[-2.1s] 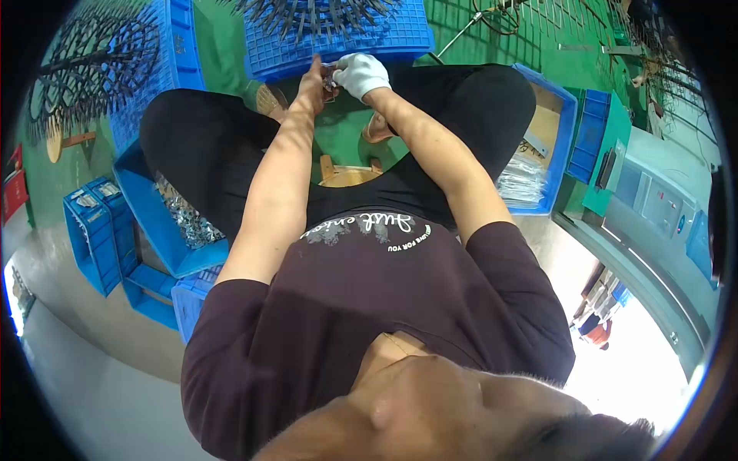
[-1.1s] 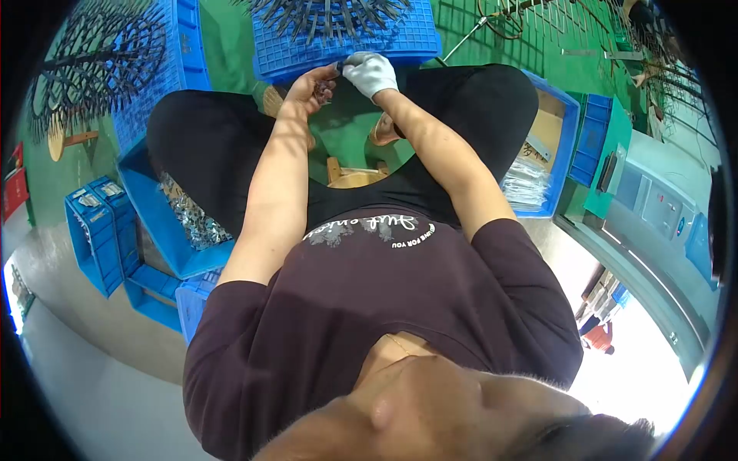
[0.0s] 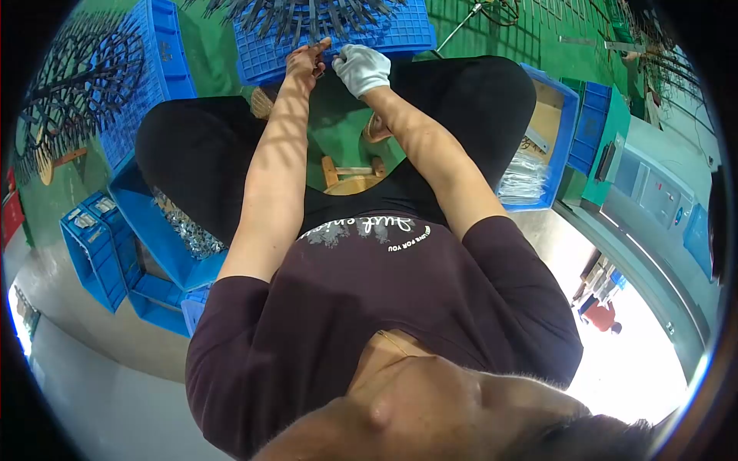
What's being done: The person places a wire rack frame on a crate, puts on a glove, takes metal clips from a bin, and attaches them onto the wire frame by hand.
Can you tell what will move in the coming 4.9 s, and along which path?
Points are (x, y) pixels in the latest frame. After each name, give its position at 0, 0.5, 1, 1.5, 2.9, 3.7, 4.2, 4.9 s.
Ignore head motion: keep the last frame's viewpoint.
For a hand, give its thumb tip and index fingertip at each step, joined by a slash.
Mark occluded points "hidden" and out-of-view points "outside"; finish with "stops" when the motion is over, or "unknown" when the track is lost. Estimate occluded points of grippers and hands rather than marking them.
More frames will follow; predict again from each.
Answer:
handful of small metal clips: (318, 69) (319, 69) (315, 86) (300, 86) (299, 82) hidden hidden hidden
left hand: (327, 40)/(324, 45) (327, 40)/(323, 46) (313, 53)/(320, 60) (292, 63)/(297, 65) (303, 51)/(303, 55) (311, 43)/(303, 47) stops
right hand: (335, 57)/(346, 58) (334, 55)/(343, 58) (331, 68)/(340, 69) (315, 88)/(324, 90) (315, 67)/(325, 65) (312, 62)/(321, 62) stops

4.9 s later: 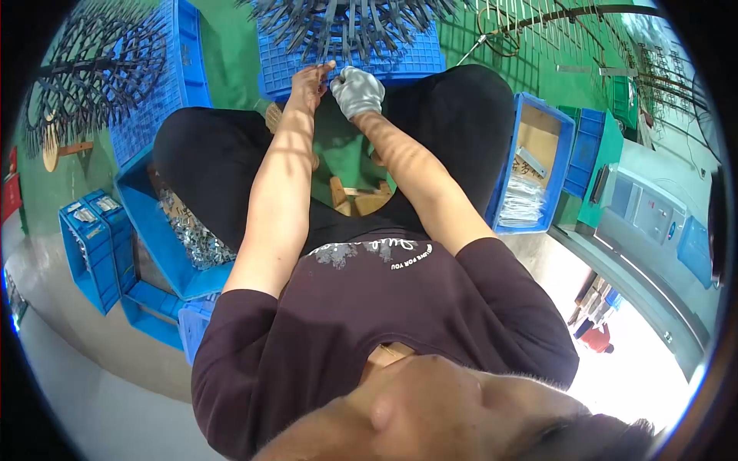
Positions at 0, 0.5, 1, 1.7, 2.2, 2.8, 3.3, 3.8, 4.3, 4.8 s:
handful of small metal clips: hidden hidden hidden (327, 114) (363, 103) (385, 96) (415, 72) (435, 44) stops
small metal clip: hidden hidden hidden hidden hidden (409, 80) (438, 59) (440, 27) (434, 22) (436, 21)
left hand: (335, 64)/(324, 66) (334, 64)/(324, 66) (333, 63)/(324, 66) (315, 83)/(342, 94) (358, 76)/(376, 90) (398, 74)/(396, 76) (425, 47)/(423, 55) (415, 11)/(425, 26) stops
right hand: (335, 80)/(344, 82) (335, 79)/(343, 81) (334, 77)/(343, 77) (352, 90)/(354, 87) (380, 101)/(378, 92) (408, 83)/(406, 80) (442, 67)/(439, 59) (445, 31)/(443, 25) stops

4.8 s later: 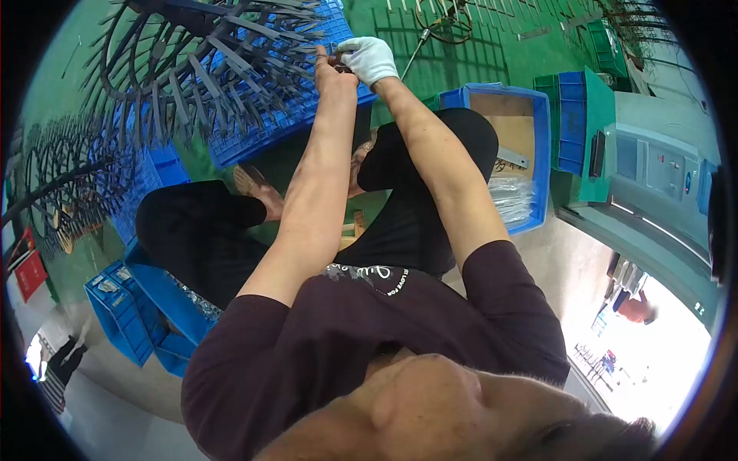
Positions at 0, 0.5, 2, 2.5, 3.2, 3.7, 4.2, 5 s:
handful of small metal clips: (343, 68) hidden (332, 86) (333, 83) (333, 82) (333, 82) (332, 83) (339, 116)
left hand: (312, 45)/(327, 56) (313, 45)/(328, 55) (312, 63)/(323, 79) (315, 60)/(321, 70) (315, 59)/(321, 73) (314, 59)/(321, 75) (313, 59)/(320, 73) (312, 89)/(339, 87)
right hand: (343, 55)/(340, 48) (338, 54)/(336, 50) (339, 66)/(342, 60) (335, 63)/(338, 59) (337, 62)/(338, 58) (335, 60)/(337, 57) (334, 60)/(336, 58) (347, 96)/(343, 91)

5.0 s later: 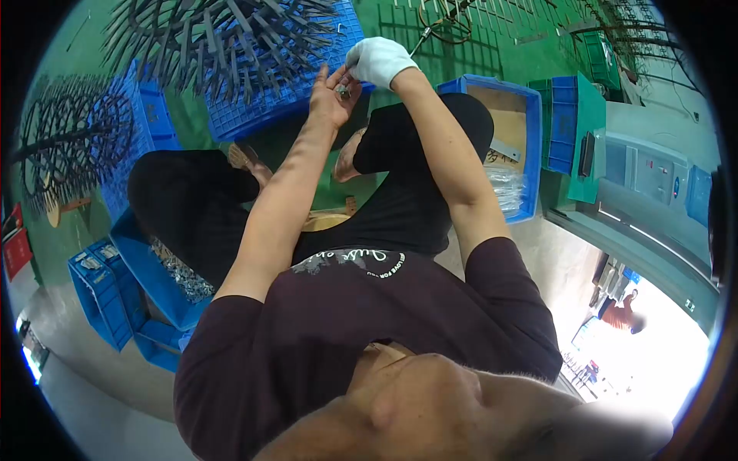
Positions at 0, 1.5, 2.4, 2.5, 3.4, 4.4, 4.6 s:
handful of small metal clips: (343, 92) hidden hidden hidden (321, 110) hidden hidden
left hand: (320, 65)/(345, 66) (314, 52)/(318, 63) (314, 52)/(320, 65) (314, 52)/(319, 64) (292, 92)/(322, 90) (307, 66)/(305, 71) (307, 66)/(304, 70)
right hand: (355, 69)/(351, 65) (334, 59)/(339, 57) (332, 58)/(336, 54) (332, 57)/(337, 54) (331, 100)/(330, 93) (319, 74)/(326, 73) (318, 74)/(325, 73)

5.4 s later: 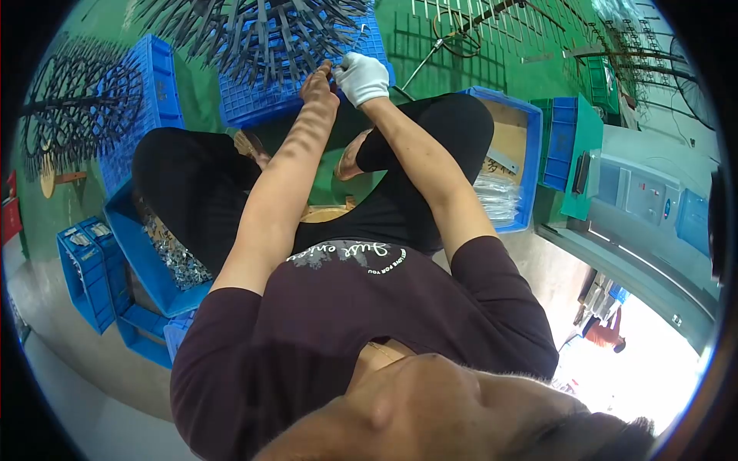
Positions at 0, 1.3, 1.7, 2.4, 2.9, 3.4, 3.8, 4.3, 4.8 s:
handful of small metal clips: hidden hidden hidden (174, 275) (172, 276) (210, 185) (305, 133) (368, 73) (379, 41)
small metal clip: hidden hidden hidden hidden hidden hidden (318, 122) (390, 38) (379, 16)
left hand: (329, 60)/(326, 65) (206, 238)/(190, 236) (202, 243)/(197, 242) (155, 274)/(159, 265) (156, 270)/(159, 266) (190, 166)/(199, 156) (304, 107)/(312, 100) (366, 46)/(368, 52) (367, 14)/(366, 24)
right hand: (336, 69)/(345, 69) (326, 83)/(331, 82) (331, 81)/(334, 78) (329, 82)/(329, 79) (320, 86)/(318, 82) (240, 190)/(236, 167) (327, 137)/(323, 125) (393, 41)/(391, 38) (387, 27)/(382, 21)

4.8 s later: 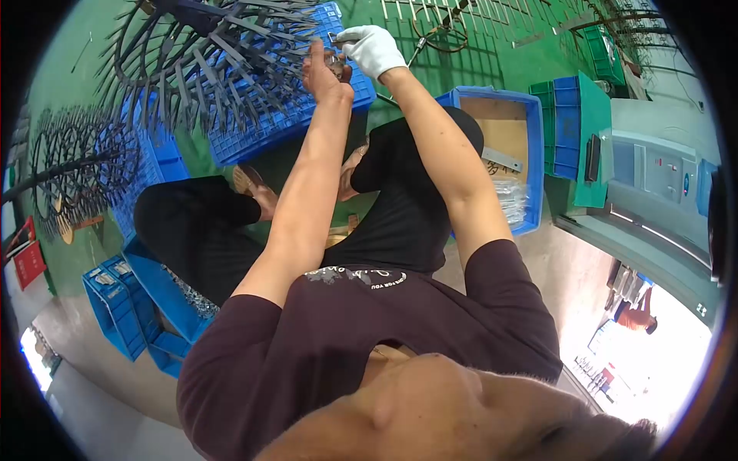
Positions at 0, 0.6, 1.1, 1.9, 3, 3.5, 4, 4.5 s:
handful of small metal clips: (336, 65) (334, 58) (332, 56) (333, 54) (333, 56) (332, 55) (315, 162) (292, 166)
left hand: (316, 40)/(319, 50) (313, 41)/(310, 53) (314, 40)/(303, 55) (313, 40)/(304, 55) (315, 41)/(304, 57) (313, 40)/(313, 52) (311, 138)/(314, 139) (286, 150)/(290, 149)
right hand: (342, 47)/(337, 42) (338, 48)/(334, 42) (339, 45)/(333, 39) (340, 45)/(333, 40) (333, 45)/(331, 42) (334, 44)/(327, 41) (357, 135)/(357, 134) (311, 130)/(323, 129)

